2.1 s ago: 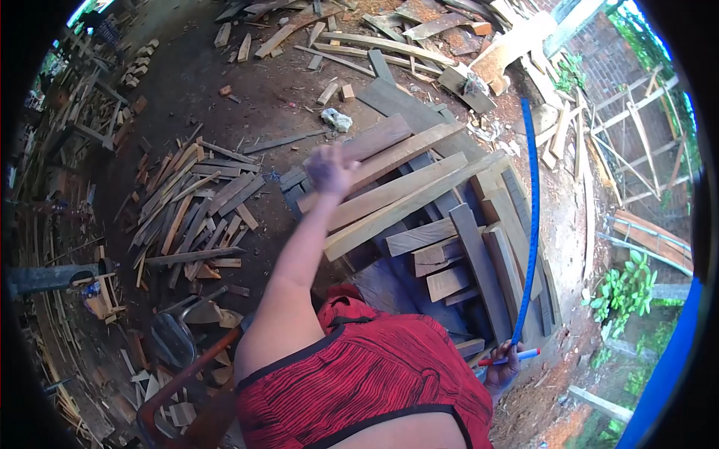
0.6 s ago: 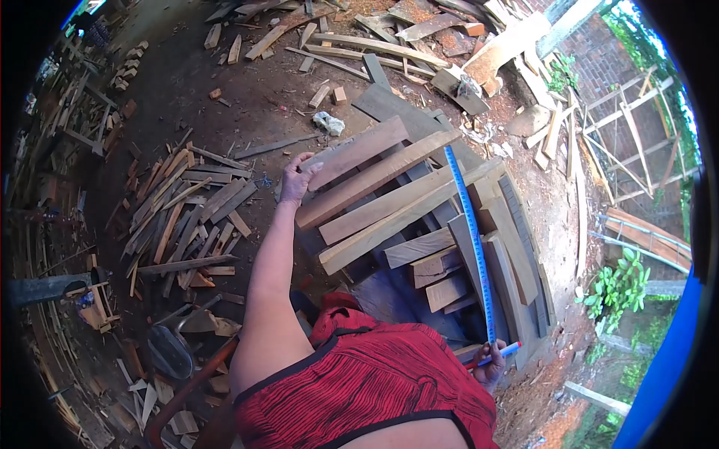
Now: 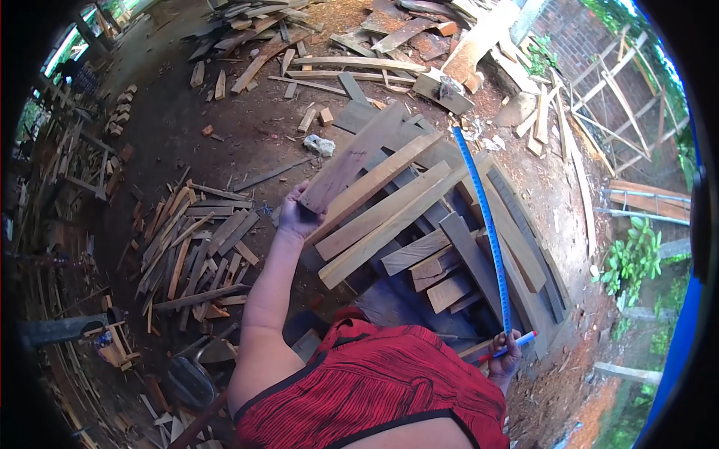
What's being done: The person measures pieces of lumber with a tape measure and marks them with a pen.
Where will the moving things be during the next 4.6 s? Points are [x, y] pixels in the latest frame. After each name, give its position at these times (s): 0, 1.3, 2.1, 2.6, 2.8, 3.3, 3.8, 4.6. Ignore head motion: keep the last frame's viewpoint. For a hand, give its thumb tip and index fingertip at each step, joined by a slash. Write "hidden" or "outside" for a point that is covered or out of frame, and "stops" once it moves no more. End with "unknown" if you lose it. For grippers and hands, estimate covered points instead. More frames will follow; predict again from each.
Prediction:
short thick reddish wooden block: [353, 159] [492, 315] [510, 325] [470, 342] [468, 338] [469, 326] [473, 325] [489, 323]
blue tape measure strip: [491, 228] [559, 264] [593, 312] [522, 297] [513, 292] [507, 292] [498, 303] [539, 297]
white marker pen with red cap: [508, 347] [525, 366] [531, 385] [497, 395] [498, 390] [504, 381] [507, 376] [524, 373]
left hand: [303, 182]/[319, 182] [480, 296]/[486, 282] [492, 321]/[513, 279] [465, 317]/[462, 296] [463, 311]/[459, 297] [460, 296]/[456, 278] [464, 299]/[463, 290] [483, 303]/[484, 290]
right hand: [511, 335]/[511, 332] [530, 359]/[532, 354] [537, 382]/[539, 378] [500, 387]/[502, 386] [499, 382]/[501, 381] [505, 373]/[506, 371] [505, 370]/[508, 367] [526, 365]/[527, 363]

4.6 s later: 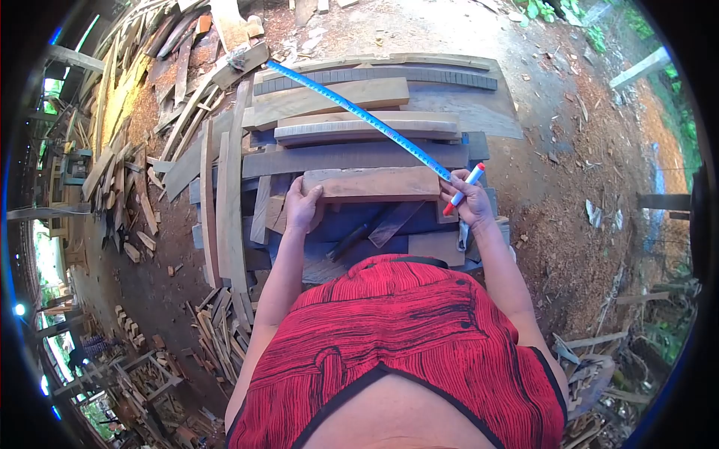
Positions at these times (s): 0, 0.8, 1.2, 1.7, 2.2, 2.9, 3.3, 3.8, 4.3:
blue tape measure strip: [363, 114] [328, 174] [325, 192] [335, 184] [341, 183] [332, 183] [332, 182] [333, 182] [326, 184]
white marker pen with red cap: [464, 189] [453, 189] [440, 189] [451, 185] [452, 185] [449, 182] [450, 179] [454, 170] [347, 147]
left hand: [320, 187]/[313, 175] [286, 188]/[286, 184] [297, 188]/[296, 194] [301, 181]/[300, 185] [306, 182]/[306, 184] stops
right hand: [454, 178]/[454, 176] [437, 185]/[438, 184] [421, 189]/[424, 187] [436, 182]/[439, 179] [438, 185]/[440, 183] [436, 180]/[437, 182] [436, 179]/[437, 182] [440, 170]/[443, 174] [342, 134]/[335, 146]

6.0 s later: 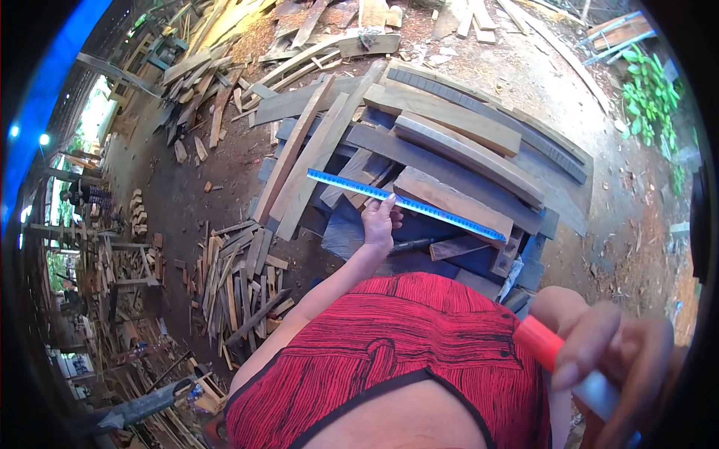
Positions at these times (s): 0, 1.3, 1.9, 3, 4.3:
short thick reddish wooden block: [454, 203] [454, 203] [454, 203] [470, 214] [284, 144]
blue tape measure strip: [404, 203] [407, 198] [487, 182] [485, 251] [489, 220]
white marker pen with red cap: [584, 379] [485, 242] [500, 261] [484, 306] [493, 297]
left hand: [391, 195]/[394, 200] [419, 204]/[423, 208] [444, 231]/[451, 198] [447, 223]/[461, 190] [284, 172]/[262, 162]
right hand: [609, 373]/[629, 345] [475, 241]/[483, 221] [491, 262]/[501, 259] [480, 306]/[486, 311] [483, 294]/[491, 293]

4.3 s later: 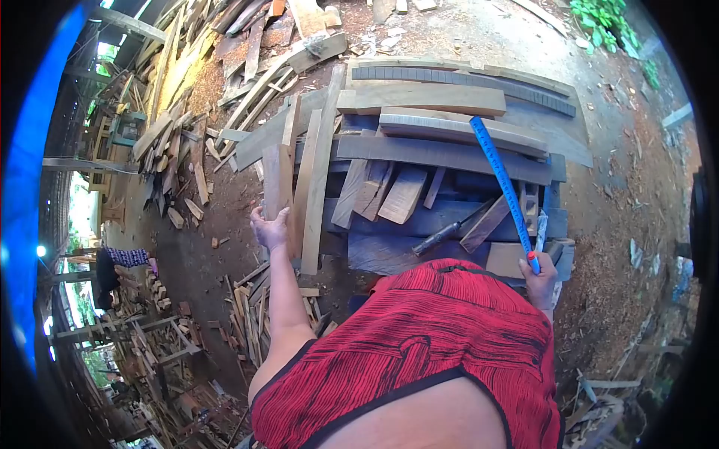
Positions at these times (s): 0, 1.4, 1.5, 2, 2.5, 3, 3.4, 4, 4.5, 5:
blue tape measure strip: [506, 189] [436, 200] [445, 198] [483, 183] [515, 158] [547, 206] [554, 211] [519, 239] [477, 239] [470, 234]
white marker pen with red cap: [534, 263] [540, 212] [563, 205] [580, 218] [598, 228] [601, 289] [601, 300] [605, 300] [570, 277] [553, 267]
long narrow gray plank with saw marks: [466, 81] [466, 81] [466, 81] [466, 81] [466, 81] [466, 94] [468, 79] [449, 135] [432, 224] [411, 217]
left hand: [287, 211]/[261, 208] [345, 190]/[353, 192] [340, 189]/[349, 190] [382, 170]/[390, 176] [385, 88]/[371, 82] [434, 84]/[435, 66] [439, 64]/[438, 49] [388, 137]/[383, 116] [359, 233]/[360, 210] [359, 231]/[349, 210]
right hand: [523, 263]/[530, 259] [531, 214]/[541, 198] [549, 206]/[556, 197] [580, 197]/[589, 194] [607, 208]/[607, 207] [614, 274]/[611, 275] [614, 286]/[613, 287] [617, 284]/[620, 284] [576, 259]/[583, 258] [556, 250]/[560, 250]

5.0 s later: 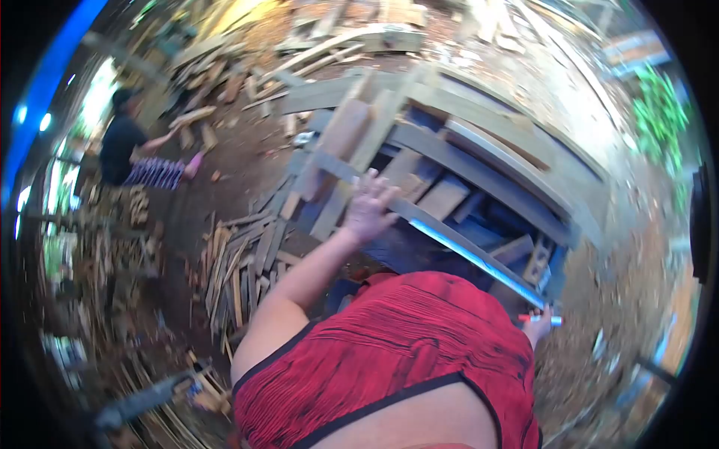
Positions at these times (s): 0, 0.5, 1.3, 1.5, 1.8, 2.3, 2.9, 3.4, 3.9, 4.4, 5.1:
blue tape measure strip: [477, 262] [486, 255] [488, 232] [491, 228] [493, 227] [488, 233] [488, 231] [486, 236] stops
white marker pen with red cap: [539, 319] [548, 317] [551, 290] [551, 292] [549, 299] [548, 298] [551, 295] stops
long narrow gray plank with saw marks: [433, 224] [414, 224] [426, 205] stops
left hand: [396, 214]/[395, 191] [387, 203]/[368, 199] [396, 184]/[399, 188] [400, 187]/[401, 197] [412, 196]/[405, 194] [425, 203]/[418, 192] [425, 202]/[416, 186] [414, 202]/[411, 199] stops
right hand: [548, 304]/[550, 306] [543, 302]/[545, 304] [556, 274]/[554, 279] [554, 277]/[556, 279] [553, 284]/[554, 285] [551, 282]/[555, 285] [553, 280]/[555, 283] stops

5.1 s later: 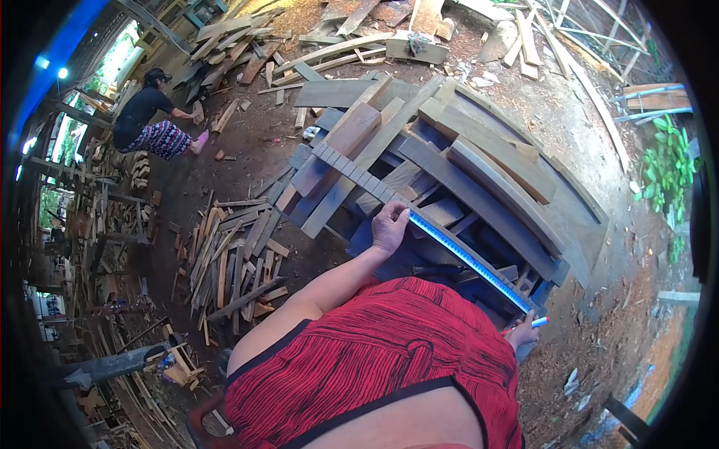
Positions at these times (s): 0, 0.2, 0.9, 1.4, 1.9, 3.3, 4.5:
left hand: [406, 210]/[403, 209] [407, 211]/[405, 210] [409, 210]/[404, 211] [408, 212]/[397, 210] [409, 211]/[397, 218] [420, 213]/[420, 231] [430, 221]/[426, 233]

